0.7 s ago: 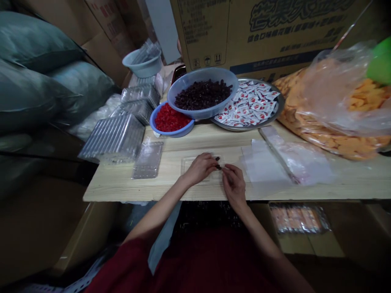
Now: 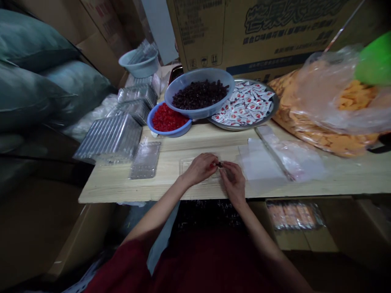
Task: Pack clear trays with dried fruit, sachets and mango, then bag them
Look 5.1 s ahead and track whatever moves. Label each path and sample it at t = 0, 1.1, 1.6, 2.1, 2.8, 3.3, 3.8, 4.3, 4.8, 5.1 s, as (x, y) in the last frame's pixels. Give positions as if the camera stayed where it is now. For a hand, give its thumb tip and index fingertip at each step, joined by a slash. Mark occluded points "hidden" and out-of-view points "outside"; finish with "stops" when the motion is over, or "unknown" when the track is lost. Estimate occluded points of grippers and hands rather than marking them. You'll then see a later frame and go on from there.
pinch of red dried fruit: hidden hidden hidden hidden hidden hidden hidden (178, 126) (215, 174) (215, 176)
left hand: (218, 167)/(218, 166) (182, 111)/(178, 106) (176, 97)/(177, 90) (176, 124)/(174, 119) (167, 119)/(167, 116) (172, 125)/(170, 121) (164, 116)/(164, 116) (181, 129)/(182, 127) (216, 173)/(218, 171) (214, 173)/(216, 174)
right hand: (223, 171)/(222, 166) (221, 168)/(219, 165) (227, 175)/(226, 171) (227, 175)/(226, 171) (230, 175)/(227, 171) (228, 175)/(226, 171) (229, 175)/(227, 172) (230, 174)/(228, 171) (230, 175)/(227, 170) (233, 169)/(229, 164)

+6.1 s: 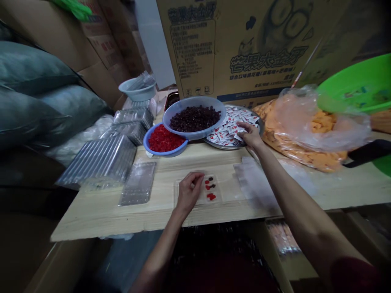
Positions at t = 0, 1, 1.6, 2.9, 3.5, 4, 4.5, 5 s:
white sachet with red logo: (239, 132) (197, 182) stops
white sachet with red logo: (239, 137) (218, 191) (199, 198) stops
orange mango piece: hidden hidden hidden hidden hidden (311, 123) (192, 186) (193, 184)
orange mango piece: hidden hidden hidden hidden hidden (309, 131) (199, 193) (201, 190)
left hand: (203, 179)/(205, 178) (195, 183)/(193, 182) (195, 197)/(198, 191) (184, 199)/(184, 195) (190, 200)/(190, 196) (196, 192)/(197, 189) (196, 190)/(193, 184) (189, 186)/(190, 181)
right hand: (237, 134)/(238, 122) (217, 189)/(215, 176) (221, 189)/(217, 182) unknown

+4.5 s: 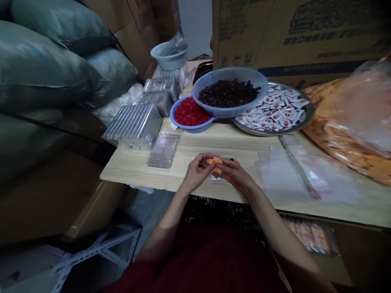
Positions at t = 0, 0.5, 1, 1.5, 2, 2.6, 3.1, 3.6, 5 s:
orange mango piece: (213, 161) (214, 160) (215, 159) (194, 155) (203, 161) stops
orange mango piece: (217, 170) (219, 167) (233, 166) (225, 163) (226, 166) (203, 168) (200, 169) stops
clear plastic lid: hidden hidden hidden hidden hidden hidden hidden (162, 150) (203, 151)
left hand: (216, 166)/(213, 161) (209, 161)/(210, 157) (215, 163)/(216, 160) (198, 161)/(193, 149) (202, 164)/(201, 161) (200, 166)/(198, 163) (197, 166)/(201, 164) (183, 153)/(177, 147) (221, 175)/(217, 177)
right hand: (218, 165)/(214, 158) (220, 165)/(218, 160) (240, 164)/(236, 164) (225, 164)/(225, 161) (224, 169)/(224, 165) (217, 164)/(217, 157) (216, 166)/(214, 170) (239, 161)/(229, 160) (226, 161)/(204, 151)

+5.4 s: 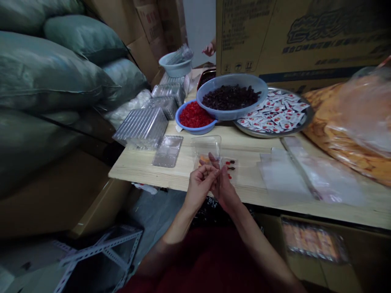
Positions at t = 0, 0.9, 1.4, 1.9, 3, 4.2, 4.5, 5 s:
clear plastic compartment tray: (218, 169) (218, 169) (218, 169) (218, 169) (218, 169) (225, 176) (222, 175) (226, 174)
pinch of red dried fruit: (229, 176) (229, 176) (229, 176) (229, 176) (229, 176) (239, 183) hidden hidden
white sachet with red logo: (218, 161) (218, 161) (218, 161) (218, 161) (218, 161) (226, 167) (223, 166) (227, 167)
white sachet with red logo: (216, 173) (216, 173) (216, 173) (216, 173) (216, 173) (227, 183) (224, 182) (225, 180)
orange mango piece: (204, 160) (204, 160) (204, 160) (204, 160) (204, 160) (212, 168) (208, 167) (212, 167)
orange mango piece: (202, 169) (202, 169) (202, 169) (202, 169) (202, 169) (211, 180) (208, 179) (210, 176)
clear plastic lid: (206, 152) (192, 179) (216, 169) (211, 159) (217, 167) (225, 175) (221, 174) (225, 174)
left hand: (219, 170)/(217, 175) (203, 171)/(203, 173) (177, 134)/(176, 135) (184, 136)/(197, 138) (186, 155)/(188, 149) (211, 170)/(208, 165) (206, 169)/(204, 165) (183, 172)/(187, 166)
right hand: (224, 164)/(209, 155) (202, 167)/(198, 162) (218, 159)/(219, 155) (227, 168)/(220, 159) (237, 167)/(241, 158) (244, 173)/(249, 164) (235, 171)/(233, 167) (239, 175)/(240, 169)

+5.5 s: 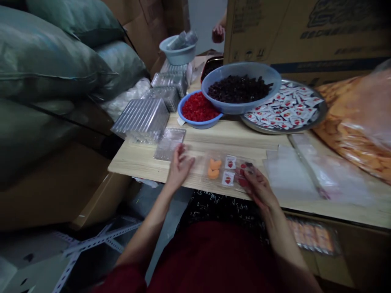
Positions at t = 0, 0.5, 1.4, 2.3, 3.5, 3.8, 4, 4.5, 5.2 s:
clear plastic compartment tray: (229, 172) (229, 173) (216, 167) (221, 164) (233, 166) (235, 173) (240, 179) (240, 183) (272, 182)
pinch of red dried fruit: hidden hidden (234, 168) (240, 165) (253, 168) (253, 176) (258, 183) (259, 187) hidden
white sachet with red logo: (231, 163) (230, 165) (216, 159) (221, 157) (231, 158) (235, 165) (240, 172) (241, 175) hidden
white sachet with red logo: (229, 178) (229, 182) (220, 173) (226, 171) (239, 173) (241, 181) (245, 188) (246, 191) hidden
orange mango piece: (214, 164) (214, 165) (202, 166) (207, 165) (217, 167) (219, 173) (224, 178) (225, 180) (257, 183)
orange mango piece: (213, 173) (213, 177) (206, 178) (212, 176) (223, 179) (224, 186) (229, 191) (229, 193) (262, 196)
clear plastic lid: (229, 172) (229, 173) (216, 167) (221, 164) (233, 166) (235, 173) (240, 179) (240, 183) (272, 182)
clear plastic bag: hidden hidden (290, 171) (281, 166) (276, 167) (276, 167) (265, 172) (267, 175) (279, 178)
left hand: (190, 159)/(181, 144) (215, 169)/(216, 167) (209, 174)/(208, 161) (215, 172)/(213, 159) (227, 174)/(222, 161) (230, 182)/(223, 169) (234, 187)/(229, 175) (235, 190)/(230, 177) (262, 198)/(260, 196)
right hand: (245, 173)/(245, 165) (245, 173)/(244, 166) (277, 187)/(274, 186) (272, 170)/(274, 174) (263, 174)/(268, 182) (273, 172)/(274, 178) (269, 173)/(269, 178) (265, 169)/(263, 170) (272, 179)/(268, 182)

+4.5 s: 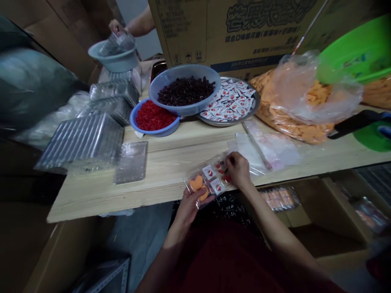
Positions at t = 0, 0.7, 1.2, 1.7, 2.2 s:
clear plastic compartment tray: (211, 181) (234, 171) (245, 167) (244, 163) (232, 161)
pinch of red dried fruit: (227, 178) hidden hidden (260, 160) (245, 157)
white sachet with red logo: (209, 173) hidden hidden (242, 157) (227, 157)
white sachet with red logo: (218, 186) hidden hidden (253, 168) (239, 166)
orange mango piece: (196, 183) (222, 177) (233, 168) (233, 167) (219, 168)
orange mango piece: (203, 194) (230, 187) (239, 178) (240, 174) hidden
clear plastic lid: (211, 181) (234, 171) (245, 167) (244, 163) (232, 161)
clear plastic bag: (232, 164) (239, 165) (250, 161) (244, 161) (233, 159)
left hand: (207, 189)/(202, 177) (229, 189)/(229, 187) (243, 179)/(241, 182) (229, 183)/(229, 185) (213, 176)/(205, 168)
right hand: (228, 160)/(227, 161) (234, 168)/(232, 171) (240, 163)/(239, 166) (221, 177)/(221, 181) (221, 199)/(217, 178)

